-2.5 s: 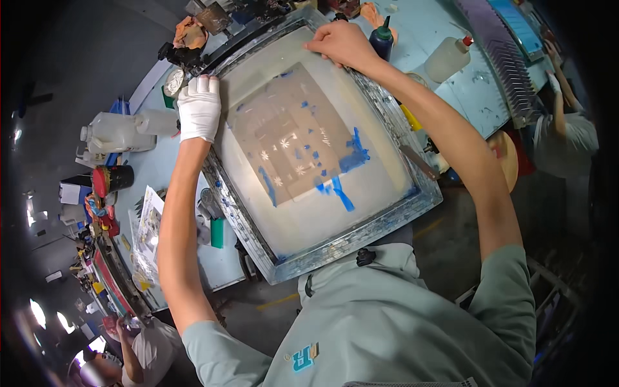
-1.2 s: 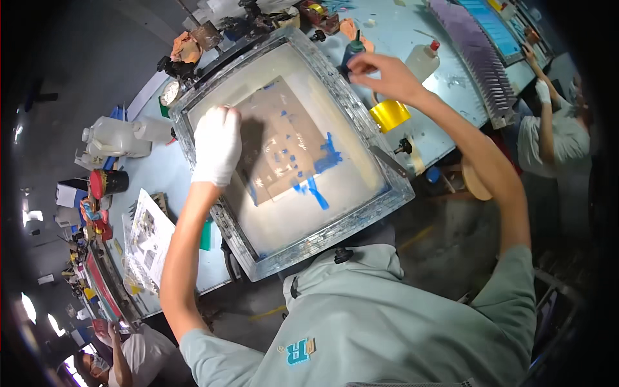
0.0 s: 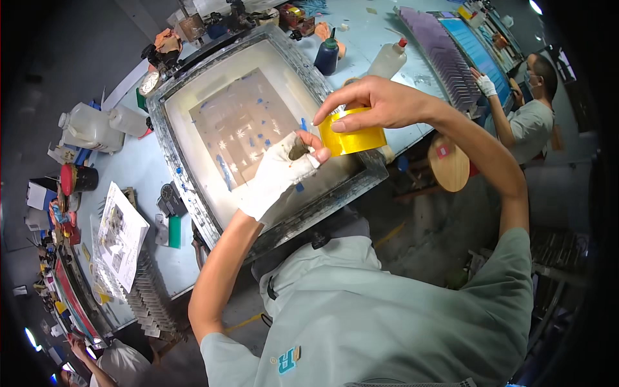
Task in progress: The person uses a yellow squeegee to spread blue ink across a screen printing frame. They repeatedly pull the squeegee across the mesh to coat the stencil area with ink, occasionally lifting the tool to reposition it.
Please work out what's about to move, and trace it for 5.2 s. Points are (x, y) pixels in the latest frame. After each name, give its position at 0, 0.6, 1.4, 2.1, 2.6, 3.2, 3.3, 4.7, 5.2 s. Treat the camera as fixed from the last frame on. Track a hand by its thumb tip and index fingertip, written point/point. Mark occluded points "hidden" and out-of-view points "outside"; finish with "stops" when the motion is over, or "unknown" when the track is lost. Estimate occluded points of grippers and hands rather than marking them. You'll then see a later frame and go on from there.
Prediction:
yellow tape roll: (352, 132) (373, 92) (354, 96) stops
flat metal knife: (370, 162) (370, 162) (372, 138) (348, 121) (317, 79) (311, 73) stops
left hand: (326, 151)/(319, 151) (164, 193)/(161, 201) (150, 219)/(152, 226) (147, 221)/(149, 228) (128, 227)/(129, 233) (225, 245)/(234, 245) (314, 221)/(327, 211) (341, 202)/(354, 192) (342, 202)/(354, 192)
right hand: (336, 129)/(321, 125) (361, 82)/(358, 78) (360, 135)/(375, 134) (333, 112)/(348, 109) (302, 73)/(320, 70) (274, 23)/(271, 25) (247, 32)/(249, 34) (253, 45)/(253, 42) (252, 46)/(253, 42)

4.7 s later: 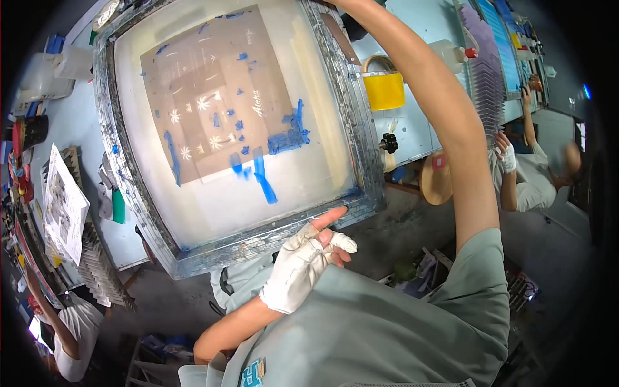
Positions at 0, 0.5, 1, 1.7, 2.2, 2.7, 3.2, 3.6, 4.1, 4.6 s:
left hand: (323, 234)/(340, 213) (324, 233)/(340, 212) (324, 233)/(341, 211) (324, 233)/(341, 212) (326, 232)/(342, 211) (326, 232)/(341, 210) (326, 231)/(342, 209) (325, 232)/(342, 208) (325, 238)/(353, 220) (333, 91)/(368, 71)
right hand: outside outside outside outside outside outside (266, 13)/outside (269, 16)/outside (324, 193)/(306, 165) (397, 83)/(388, 56)

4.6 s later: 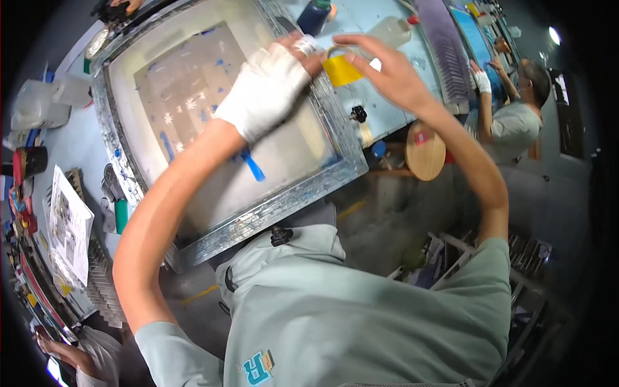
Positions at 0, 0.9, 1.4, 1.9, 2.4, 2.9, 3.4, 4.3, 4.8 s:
yellow tape roll: (342, 69) (390, 84) (358, 99) (344, 71) stops
flat metal knife: (287, 26) (287, 26) (287, 26) (302, 39) (337, 93) (334, 97) (309, 48) (302, 44) (302, 44)
left hand: (297, 77)/(322, 54) (306, 166)/(320, 113) (204, 146)/(203, 157) (170, 171)/(163, 182) (172, 172)/(162, 181) (171, 170)/(162, 181) (164, 170)/(156, 177) (170, 195)/(162, 208) (171, 196)/(164, 210)
right hand: (349, 58)/(338, 40) (367, 82)/(355, 69) (344, 87)/(339, 76) (287, 26)/(307, 36) (318, 78)/(334, 74) (316, 79)/(332, 73) (292, 39)/(307, 31) (290, 121)/(312, 118) (288, 122)/(314, 119)

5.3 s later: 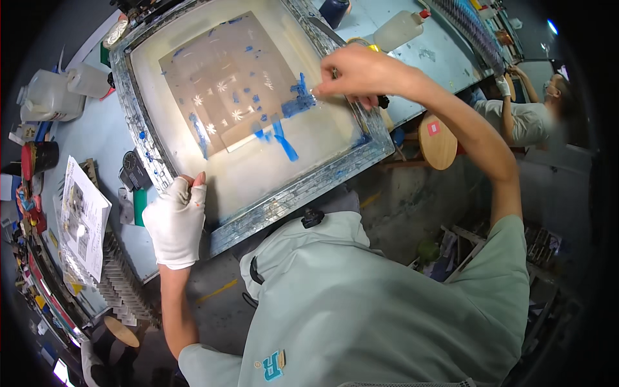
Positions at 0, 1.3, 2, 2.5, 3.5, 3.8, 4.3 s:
yellow tape roll: (370, 48) (370, 48) (368, 63) (397, 73) (370, 64) stops
flat metal knife: (328, 32) (328, 32) (328, 32) (328, 32) (328, 32) (339, 35) (363, 82)
left hand: (198, 178)/(190, 189) (159, 172)/(167, 186) (310, 109)/(332, 87) (293, 138)/(313, 108) (200, 147)/(191, 158) stops
right hand: (318, 90)/(342, 88) (194, 165)/(202, 166) (353, 56)/(347, 46) (374, 70)/(368, 63) (336, 37)/(344, 40) (320, 19)/(336, 29) (343, 64)/(358, 66)

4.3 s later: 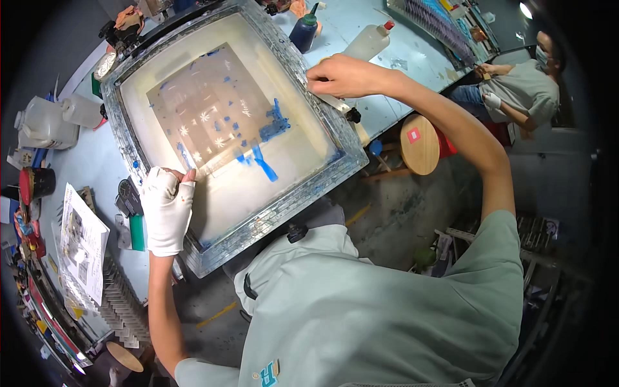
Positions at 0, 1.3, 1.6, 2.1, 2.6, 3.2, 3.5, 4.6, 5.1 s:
yellow tape roll: (337, 82) (337, 82) (337, 82) (337, 82) (337, 82) (337, 82) (337, 82) (351, 124) (354, 85)
flat metal knife: (332, 101) (297, 61) stops
left hand: (188, 174)/(179, 185) (197, 230)/(189, 244) (202, 226)/(193, 242) (204, 228)/(195, 241) (205, 225)/(196, 240) (158, 226)/(169, 243) (199, 185)/(194, 167) (307, 148)/(295, 142) (188, 187)/(180, 198)
right hand: (313, 85)/(328, 85) (303, 147)/(322, 142) (302, 151)/(320, 145) (307, 142)/(323, 136) (290, 148)/(299, 148) (210, 208)/(217, 208) (227, 185)/(236, 185) (334, 123)/(323, 113) (335, 76)/(339, 73)

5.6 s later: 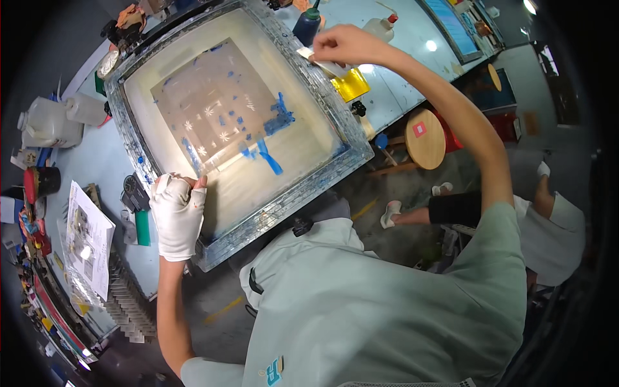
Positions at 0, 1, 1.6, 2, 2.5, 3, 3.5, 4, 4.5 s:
flat metal knife: (321, 63) (299, 61) stops
left hand: (201, 182)/(192, 190) (193, 180)/(186, 187) (205, 234)/(202, 242) (209, 237)/(205, 246) (211, 235)/(205, 248) (213, 234)/(207, 246) (201, 235)/(205, 251) (218, 209)/(219, 213) (302, 160)/(304, 162)
right hand: (310, 62)/(326, 65) (296, 67)/(305, 56) (311, 149)/(333, 143) (310, 154)/(331, 145) (309, 153)/(330, 144) (304, 154)/(314, 156) (233, 207)/(242, 207) (259, 162)/(265, 165) (339, 88)/(336, 78)

